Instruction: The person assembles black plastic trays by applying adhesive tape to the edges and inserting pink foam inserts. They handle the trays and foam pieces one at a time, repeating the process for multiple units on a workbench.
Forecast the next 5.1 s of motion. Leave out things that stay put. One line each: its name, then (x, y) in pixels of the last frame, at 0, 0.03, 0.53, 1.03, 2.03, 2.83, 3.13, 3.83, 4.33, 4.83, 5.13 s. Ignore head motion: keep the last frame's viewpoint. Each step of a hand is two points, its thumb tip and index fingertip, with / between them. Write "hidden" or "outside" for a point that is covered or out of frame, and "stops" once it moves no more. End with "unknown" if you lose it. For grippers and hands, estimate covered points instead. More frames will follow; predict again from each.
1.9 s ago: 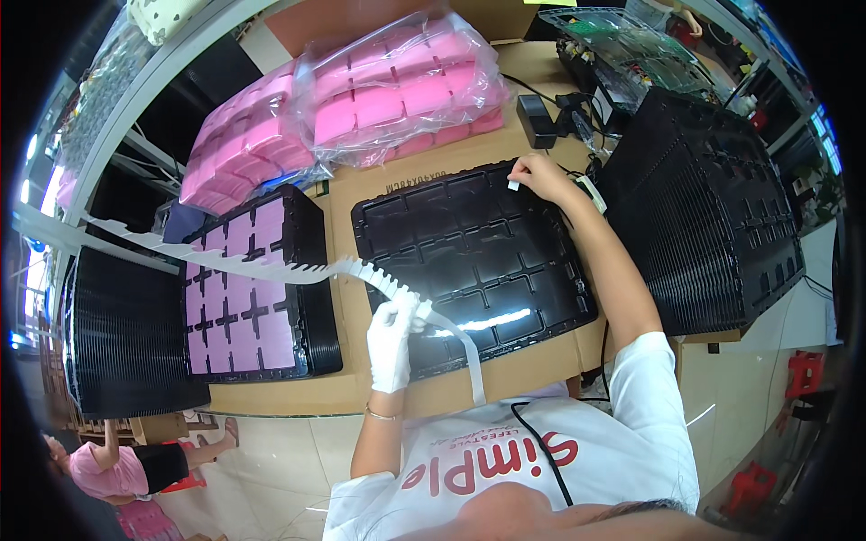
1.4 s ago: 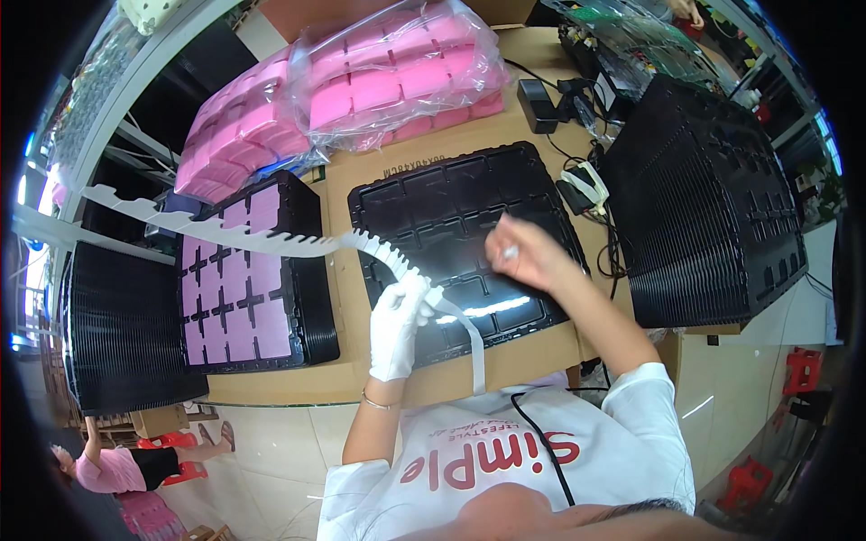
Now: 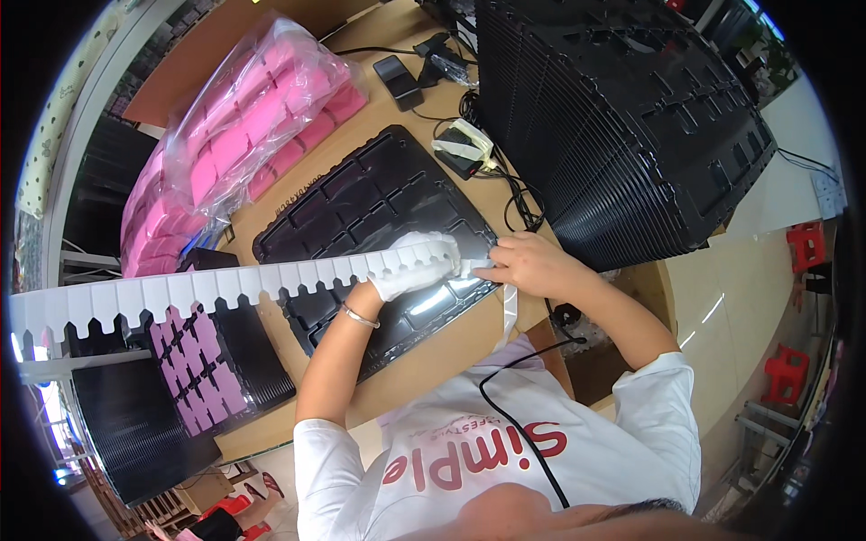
long white strip of adhesive tabs: (277, 277) (279, 279) (275, 287) (284, 325) (276, 301) (277, 300) (275, 297) (265, 283) (269, 299) stops
small white adhesive tab: hidden hidden hidden (465, 275) (397, 158) (405, 153) (402, 154) stops
left hand: (453, 266)/(450, 270) (453, 266)/(450, 270) (451, 267)/(450, 270) (431, 253)/(438, 253) (410, 326)/(405, 313) (410, 331)/(408, 319) (412, 333)/(406, 320) (408, 333)/(396, 319) (408, 335)/(400, 326) stops
right hand: (504, 278)/(490, 272) (504, 277)/(488, 272) (496, 267)/(489, 263) (479, 267)/(475, 271) (394, 153)/(399, 149) (406, 148)/(410, 143) (406, 155)/(409, 152) (405, 147)/(409, 144) (401, 148)/(407, 144) (399, 152)/(405, 145) (399, 155)/(405, 148)

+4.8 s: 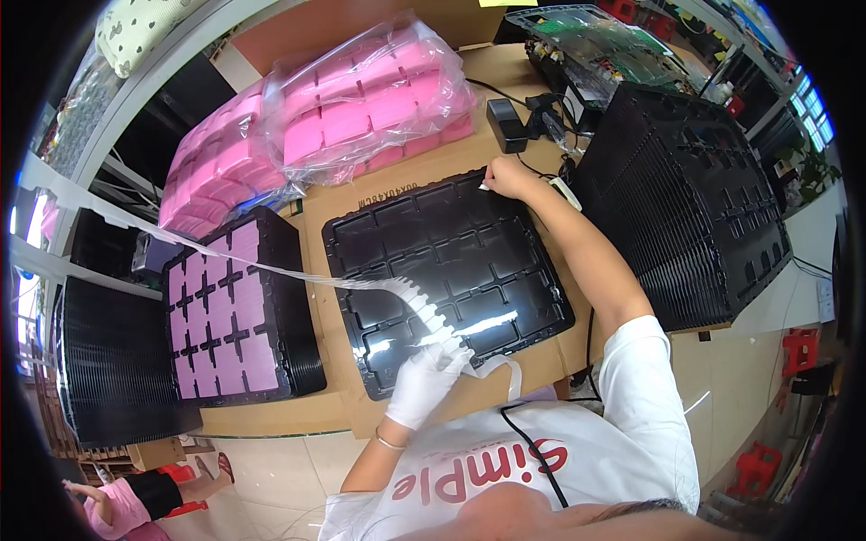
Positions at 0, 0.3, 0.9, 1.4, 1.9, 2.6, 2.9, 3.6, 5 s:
long white strip of adhesive tabs: (345, 283) (342, 283) (340, 281) (341, 275) (334, 372) (251, 353) stops
pink foam insert: hidden hidden hidden hidden hidden hidden (355, 124) (364, 119) (442, 280)
small white adhesive tab: (484, 187) (482, 187) (483, 187) (490, 196) (630, 385) hidden hidden hidden hidden
left hand: (466, 356)/(457, 347) (467, 357)/(459, 349) (464, 359)/(459, 342) (469, 358)/(461, 344) (413, 444)/(408, 433) (311, 452)/(325, 434) (313, 352)/(318, 337) (306, 183)/(344, 164) (372, 361)/(350, 354)
right hand: (483, 188)/(489, 183) (484, 191)/(489, 186) (482, 187)/(487, 182) (495, 203)/(500, 202) (635, 388)/(638, 387) (405, 109)/(394, 101) (398, 124)/(392, 114) (436, 65)/(435, 61) (542, 286)/(554, 262)

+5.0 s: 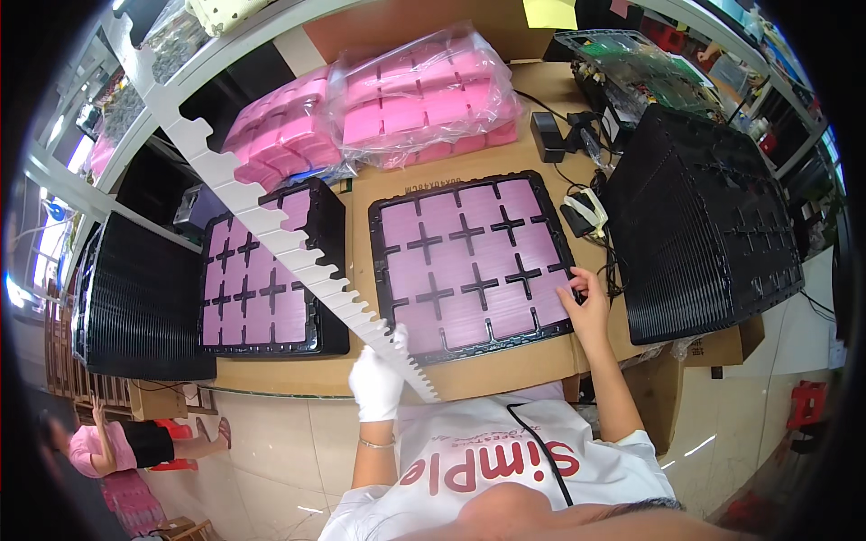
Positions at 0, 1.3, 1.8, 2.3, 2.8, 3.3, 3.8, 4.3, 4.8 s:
long white strip of adhesive tabs: (291, 252) (291, 252) (291, 252) (291, 252) (291, 252) (291, 252) (331, 291) (355, 236) (298, 282)
black plastic tray: (474, 265) (476, 267) (481, 261) (264, 272) (254, 274) stops
pink foam insert: (474, 265) (476, 267) (481, 261) (263, 270) (254, 274) stops
small white adhesive tab: hidden hidden hidden hidden hidden hidden hidden (431, 341) (403, 235)
left hand: (398, 331)/(377, 324) (405, 354)/(402, 345) (407, 324)/(392, 310) (187, 321)/(186, 319) (321, 331)/(296, 305) (338, 329)/(317, 306) (359, 338)/(373, 325) (416, 335)/(414, 325) (397, 320)/(397, 315)
right hand: (564, 286)/(578, 266) (562, 328)/(565, 312) (589, 304)/(593, 272) (556, 326)/(549, 314) (531, 331)/(525, 326) (524, 335)/(518, 331) (437, 387)/(432, 380) (437, 346)/(438, 341) (406, 237)/(411, 234)

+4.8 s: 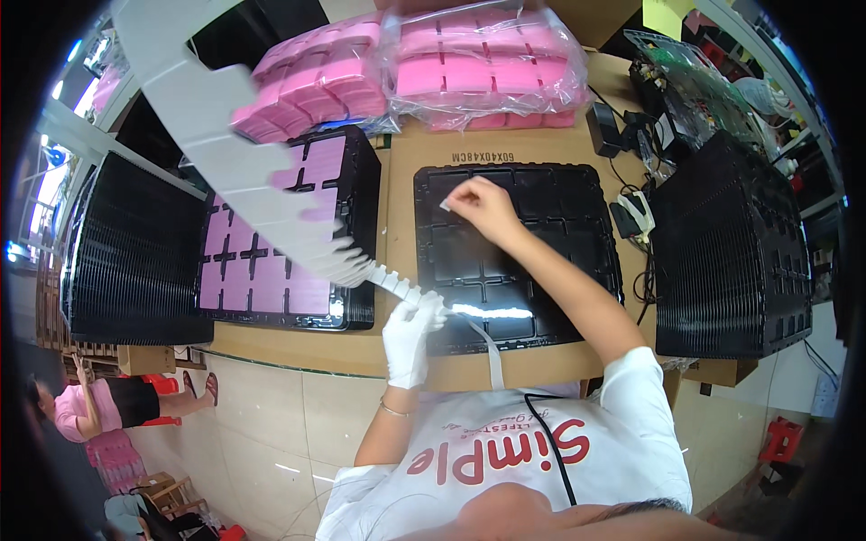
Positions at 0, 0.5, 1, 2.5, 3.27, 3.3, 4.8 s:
long white strip of adhesive tabs: (318, 243) (327, 229) (356, 212) (363, 256) (375, 256) (375, 256) (380, 244)
left hand: (431, 299)/(430, 293) (438, 306)/(435, 297) (443, 307)/(439, 295) (428, 333)/(426, 332) (434, 337)/(431, 336) (434, 336)/(430, 336) (447, 300)/(444, 294)
right hand: (449, 209)/(454, 206) (441, 192)/(443, 188) (442, 192)/(443, 188) (451, 324)/(454, 317) (455, 328)/(456, 321) (457, 333)/(456, 326) (570, 177)/(572, 181)

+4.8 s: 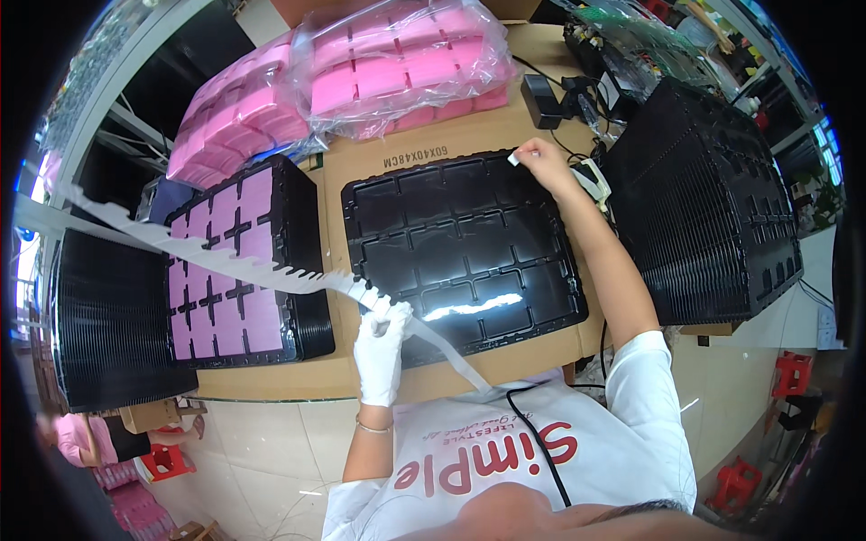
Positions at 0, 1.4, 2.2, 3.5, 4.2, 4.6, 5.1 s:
long white strip of adhesive tabs: (291, 280) (284, 275) (284, 273) (456, 280) (445, 288) (446, 290) (434, 291)
small white adhesive tab: hidden hidden hidden (496, 325) (548, 300) stops
left hand: (402, 309)/(398, 303) (413, 324)/(403, 307) (413, 325)/(404, 310) (480, 321)/(483, 320) (485, 318)/(476, 321) (485, 322)/(476, 327) (480, 321)/(475, 320)
right hand: (516, 157)/(519, 160) (514, 169)/(516, 167) (515, 165)/(522, 160) (500, 333)/(502, 328) (552, 300)/(557, 295) (551, 290)/(557, 286) (551, 290)/(555, 286)

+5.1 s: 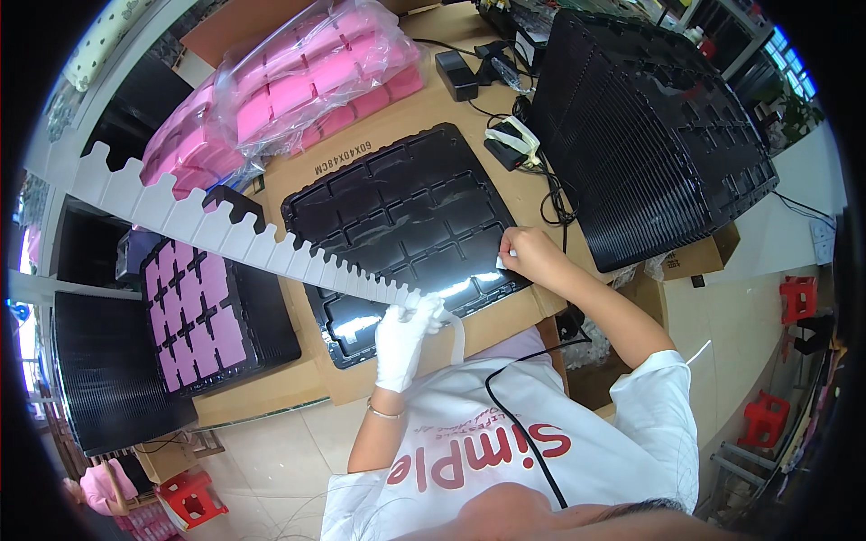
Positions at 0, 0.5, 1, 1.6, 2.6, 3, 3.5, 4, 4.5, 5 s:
long white strip of adhesive tabs: (298, 264) (289, 265) (288, 267) (289, 263) (123, 254) stops
left hand: (430, 301)/(429, 301) (428, 299)/(424, 301) (430, 302)/(427, 302) (429, 304)/(425, 298) (354, 130)/(332, 103) (370, 112)/(357, 98) (360, 73)/(348, 65) (368, 75)/(354, 46) (341, 86)/(324, 56) (360, 136)/(355, 121)
right hand: (502, 256)/(507, 251) (499, 258)/(508, 252) (500, 259)/(508, 253) (524, 280)/(529, 275) (358, 91)/(347, 78) (345, 89)/(343, 74) (418, 63)/(422, 59) (423, 55)/(419, 51) (405, 56)/(424, 36) (339, 79)/(345, 72)

